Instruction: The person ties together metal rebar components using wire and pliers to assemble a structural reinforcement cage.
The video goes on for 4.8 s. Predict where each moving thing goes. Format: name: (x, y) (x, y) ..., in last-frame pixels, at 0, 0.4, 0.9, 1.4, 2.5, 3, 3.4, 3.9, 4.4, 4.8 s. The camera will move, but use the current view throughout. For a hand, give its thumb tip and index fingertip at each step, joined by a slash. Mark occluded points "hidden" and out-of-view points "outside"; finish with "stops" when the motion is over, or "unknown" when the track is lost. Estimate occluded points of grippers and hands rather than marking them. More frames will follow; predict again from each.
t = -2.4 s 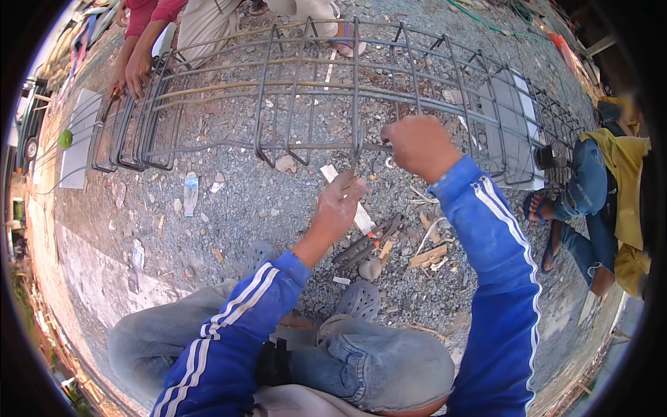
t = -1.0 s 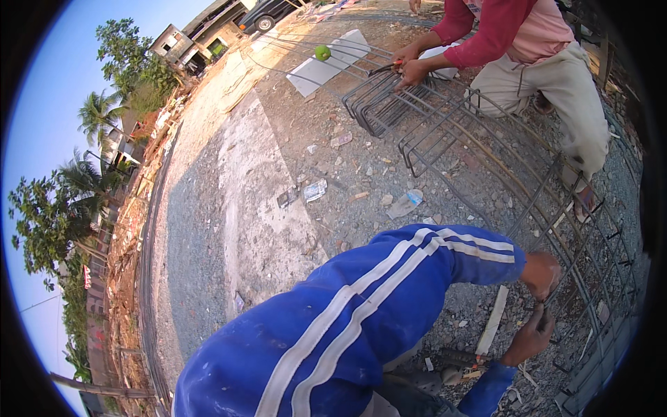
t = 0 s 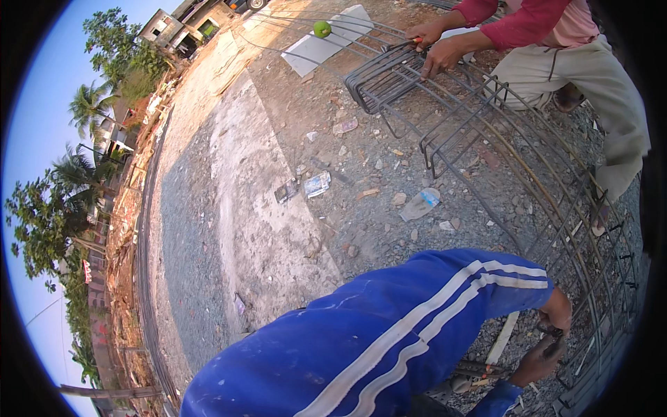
pliers with black and orange handles: (486, 370) (486, 370) (486, 370) (486, 370) (480, 365) (495, 359) (513, 372) (515, 382) (504, 396) (495, 401)
thin dark tie wire: hidden hidden (545, 335) (550, 337) (494, 331) (515, 338) (533, 352) (535, 357) (532, 359) (525, 370)
left hand: (567, 332)/(546, 331) (570, 334)/(552, 329) (557, 332)/(545, 329) (555, 334)/(541, 320) (499, 337)/(488, 325) (522, 350)/(515, 344) (544, 359)/(533, 369) (551, 356)/(545, 377) (539, 351)/(553, 362) (534, 365)/(538, 369)
right hand: (552, 332)/(561, 335) (555, 338)/(565, 342) (530, 344)/(533, 344) (544, 334)/(540, 335) (476, 370)/(473, 374) (485, 372)/(490, 373) (510, 382)/(510, 385) (516, 385)/(518, 391) (502, 404)/(502, 406) (499, 414)/(497, 413)

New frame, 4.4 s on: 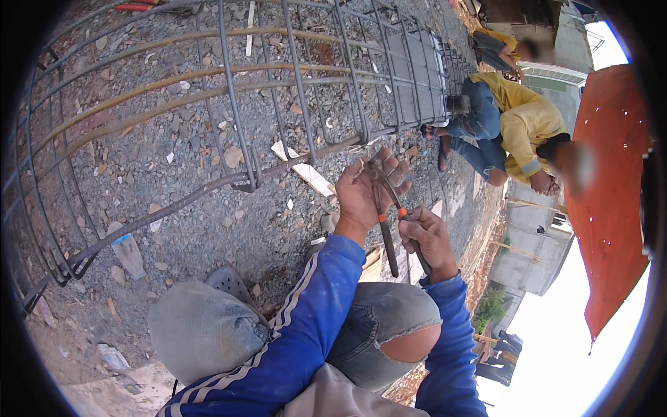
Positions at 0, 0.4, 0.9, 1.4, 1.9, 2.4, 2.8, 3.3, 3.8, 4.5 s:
pliers with black and orange handles: (391, 212) (390, 219) (372, 192) (375, 193) (416, 161) (415, 114) (413, 186) (417, 167) (418, 134) (343, 184)
thin dark tie wire: (365, 171) (369, 175) (360, 172) (358, 179) (372, 192) (385, 205) (396, 216) (401, 189) (406, 150) hidden
left hand: (361, 158)/(387, 150) (369, 163)/(377, 161) (357, 153)/(375, 152) (379, 156)/(384, 157) (386, 130)/(398, 140) (381, 121)/(401, 128) (394, 148)/(407, 143) (390, 125)/(398, 127) (367, 120)/(392, 122) (289, 109)/(292, 117)
right hand: (404, 224)/(405, 221) (414, 231)/(411, 229) (397, 202)/(395, 203) (387, 202)/(387, 204) (452, 180)/(451, 151) (457, 110)/(433, 92) (423, 209)/(427, 220) (443, 191)/(452, 158) (465, 141)/(455, 118) (350, 213)/(350, 205)

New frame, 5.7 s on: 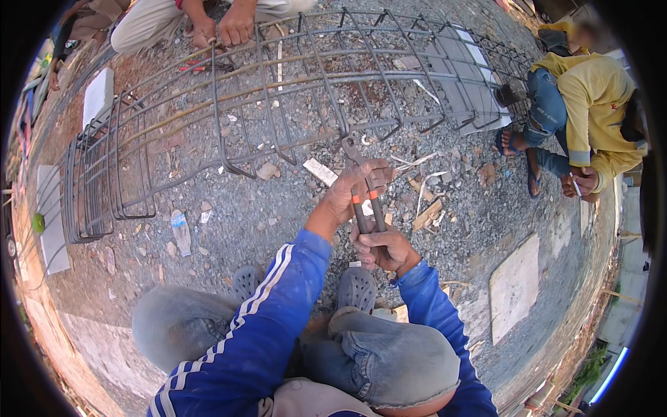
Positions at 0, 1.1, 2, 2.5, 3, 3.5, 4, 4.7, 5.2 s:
pliers with black and orange handles: (364, 195) (368, 198) (376, 242) stops
thin dark tie wire: hidden hidden (313, 186) (325, 187) (369, 157) (287, 220) (342, 228) (373, 158) (374, 175)
left hand: (359, 161)/(377, 165) (380, 174)/(386, 172) (315, 181)/(311, 189) (294, 168)/(315, 165) (345, 145)/(340, 170) (283, 190)/(288, 223) (336, 242)/(333, 213) (252, 172)/(230, 125) (293, 160)/(269, 138)
right hand: (359, 236)/(356, 236) (358, 238)/(358, 236) (373, 256)/(383, 238) (334, 214)/(336, 193) (371, 172)/(341, 183) (403, 196)/(411, 177) (420, 131)/(391, 140) (345, 166)/(337, 154) (354, 185)/(340, 193)

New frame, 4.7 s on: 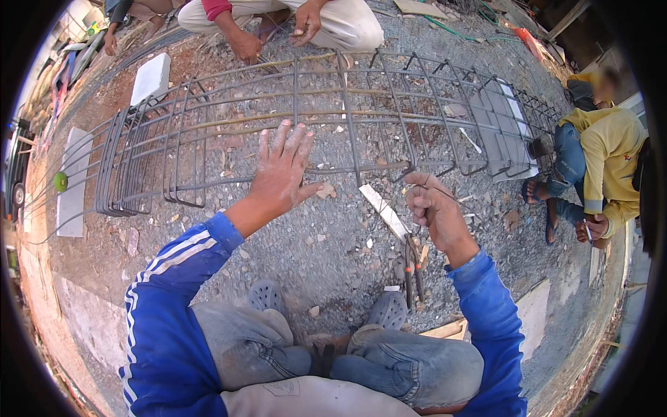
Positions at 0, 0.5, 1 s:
thin dark tie wire: (436, 190) (428, 205) (405, 207)
left hand: (321, 185)/(312, 138) (356, 182)/(336, 158) (359, 178)/(343, 161)
right hand: (413, 193)/(404, 182) (412, 211)/(396, 217) (396, 206)/(391, 229)

